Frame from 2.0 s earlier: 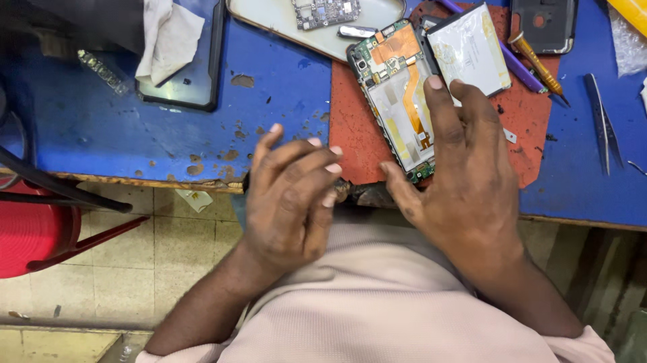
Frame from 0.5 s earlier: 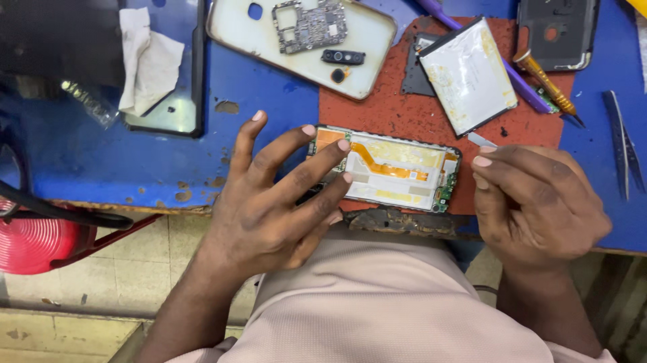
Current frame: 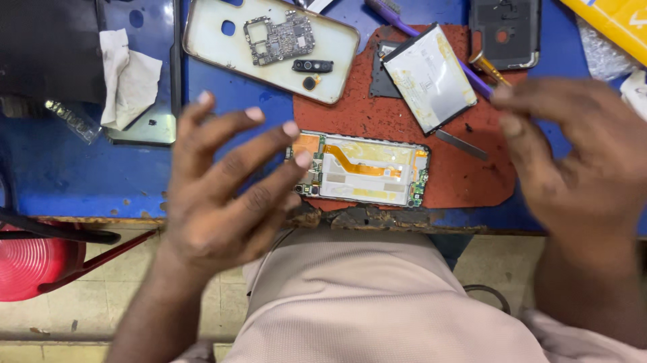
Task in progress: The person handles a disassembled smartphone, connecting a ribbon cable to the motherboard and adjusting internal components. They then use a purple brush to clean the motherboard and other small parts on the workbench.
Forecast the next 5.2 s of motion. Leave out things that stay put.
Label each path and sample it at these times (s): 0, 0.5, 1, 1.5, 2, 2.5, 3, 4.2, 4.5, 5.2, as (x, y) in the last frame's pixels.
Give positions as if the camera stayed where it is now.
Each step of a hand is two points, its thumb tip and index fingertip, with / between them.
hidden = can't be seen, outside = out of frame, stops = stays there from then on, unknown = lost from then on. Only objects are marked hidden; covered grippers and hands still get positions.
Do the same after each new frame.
opened smartphone with orange ribbon cable: (358, 169) (358, 169) (358, 169) (358, 169) (362, 167) (434, 56) (388, 63) (428, 1) (425, 3) (421, 5)
left hand: (313, 182)/(316, 151) outside (279, 61)/outside (281, 53)/outside outside (406, 27)/outside (372, 8)/outside (411, 87)/(411, 25) (409, 88)/(412, 25) (422, 89)/(413, 24)
right hand: (509, 113)/(508, 99) (462, 58)/(458, 48) (463, 79)/(458, 59) (400, 152)/(403, 102) (382, 195)/(373, 122) (420, 105)/(518, 36) (462, 89)/(503, 27) (461, 91)/(503, 50) (460, 93)/(499, 50) (441, 107)/(477, 59)

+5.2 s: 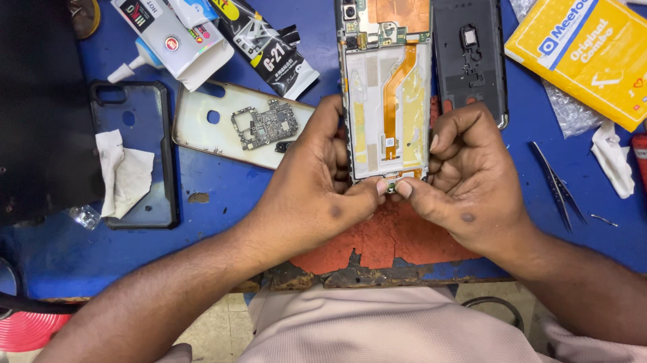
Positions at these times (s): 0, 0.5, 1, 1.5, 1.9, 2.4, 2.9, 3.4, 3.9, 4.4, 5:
opened smartphone with orange ribbon cable: (387, 83) (401, 103) (429, 132) (440, 106) (436, 103) (432, 90) (425, 67) (440, 58) (366, 93) (154, 26) (182, 40)
silver phone battery: (400, 138) (400, 138) (400, 138) (400, 138) (400, 138) (400, 138) (400, 138) (400, 138) (400, 138) (408, 159) (409, 155)
left hand: (386, 181)/(375, 118) (393, 193)/(386, 93) (373, 163)/(401, 105) (385, 206)/(393, 84) (384, 206)/(385, 80) (378, 201)/(370, 69) (388, 191)/(368, 52) (404, 194)/(398, 88) (347, 137)/(325, 39) (143, 23)/outside (144, 40)/(103, 23)
right hand: (409, 186)/(438, 146) (407, 189)/(410, 188) (460, 193)/(465, 203) (422, 216)/(418, 220) (421, 219)/(416, 224) (422, 208)/(413, 212) (439, 182)/(472, 74) (446, 170)/(476, 72) (404, 223)/(400, 105) (403, 182)/(398, 163) (414, 175)/(433, 128)

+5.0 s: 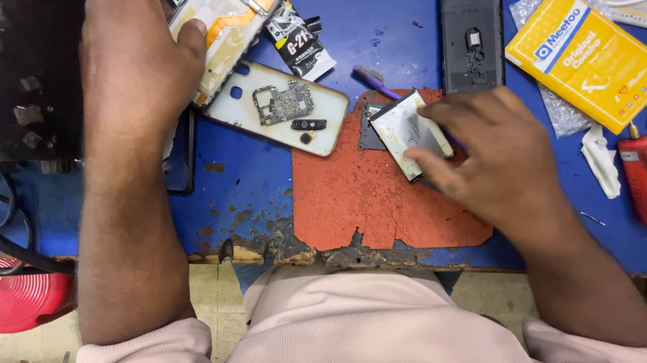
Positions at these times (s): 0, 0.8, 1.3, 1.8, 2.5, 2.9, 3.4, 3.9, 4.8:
opened smartphone with orange ribbon cable: (224, 35) (235, 52) (240, 44) stops
silver phone battery: (410, 135) (434, 103) (373, 23) (374, 31) stops
purple toothbrush: (394, 97) (394, 97) (394, 97) (394, 97) (415, 113) (430, 83) (501, 76) (488, 94) (460, 173)
small dark motherboard: (283, 103) (283, 103) (283, 103) (283, 103) (283, 103) (283, 103) (279, 98) (281, 98) (368, 206)
left hand: (196, 31)/(166, 13) (214, 30)/(184, 16) (286, 127)/(292, 86) (278, 121)/(270, 88) (278, 116)/(275, 77) (273, 112)/(266, 82) (279, 115)/(269, 78) (281, 124)/(267, 85) (358, 179)/(365, 165)
right hand: (415, 155)/(432, 112) (433, 132)/(461, 70) (377, 54)/(402, 7) (532, 40)/(538, 23) (428, 123)/(432, 106) (442, 97)/(447, 85) (503, 87)/(527, 77) (492, 98)/(517, 80) (484, 174)/(480, 161)

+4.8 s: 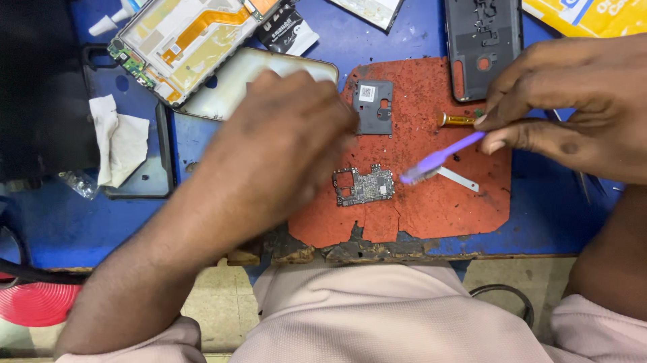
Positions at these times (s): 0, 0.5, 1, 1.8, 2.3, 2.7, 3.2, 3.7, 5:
purple toothbrush: (463, 143) (412, 164) (385, 177) (393, 182) (388, 177) (383, 184) (411, 177) (389, 189) (391, 185)
left hand: (342, 159)/(349, 142) (347, 156)/(351, 141) (322, 130)/(329, 117) (332, 173)/(337, 160) (331, 172)/(335, 164) (331, 171)/(322, 165) (324, 175)/(315, 168) (326, 175)/(317, 168) (318, 168)/(319, 165)
right hand: (493, 142)/(489, 127) (441, 179)/(437, 159) (416, 183)/(412, 170) (424, 182)/(419, 170) (425, 181)/(419, 171) (417, 189)/(411, 176) (441, 188)/(433, 176) (437, 201)/(427, 187) (427, 193)/(420, 180)

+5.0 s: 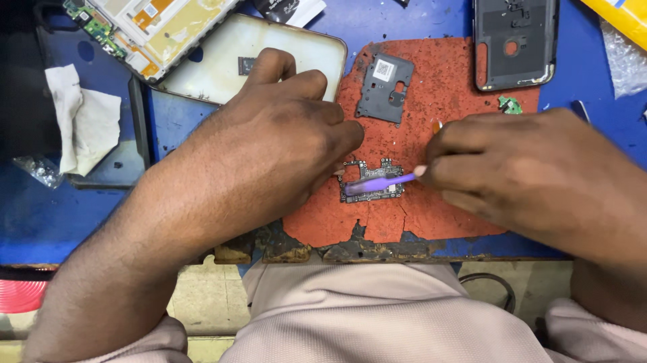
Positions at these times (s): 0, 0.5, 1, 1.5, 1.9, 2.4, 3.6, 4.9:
purple toothbrush: (404, 178) (433, 168) (410, 170) (433, 171) (432, 178) (406, 191) (425, 188) (407, 174)
right hand: (445, 189)/(437, 174) (473, 183)/(468, 171) (452, 186)/(447, 172) (465, 189)/(454, 171) (454, 194)/(450, 176) (456, 207)/(450, 190) (467, 206)/(450, 187) (467, 193)/(461, 179)

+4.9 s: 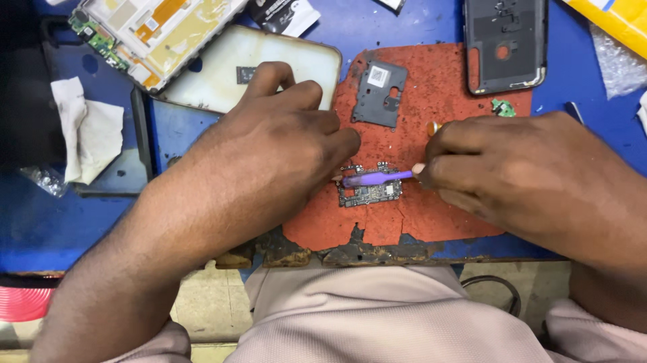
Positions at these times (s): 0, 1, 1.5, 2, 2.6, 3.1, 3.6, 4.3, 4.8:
purple toothbrush: (402, 175) (401, 174) (421, 172) (419, 174) (430, 174) (403, 176) (423, 178) (418, 189) (419, 182)
right hand: (462, 194)/(456, 180) (441, 188)/(437, 174) (461, 193)/(453, 174) (457, 193)/(453, 177) (456, 190)/(447, 174) (449, 194)/(442, 178) (464, 197)/(454, 180) (460, 208)/(453, 190) (457, 200)/(454, 186)

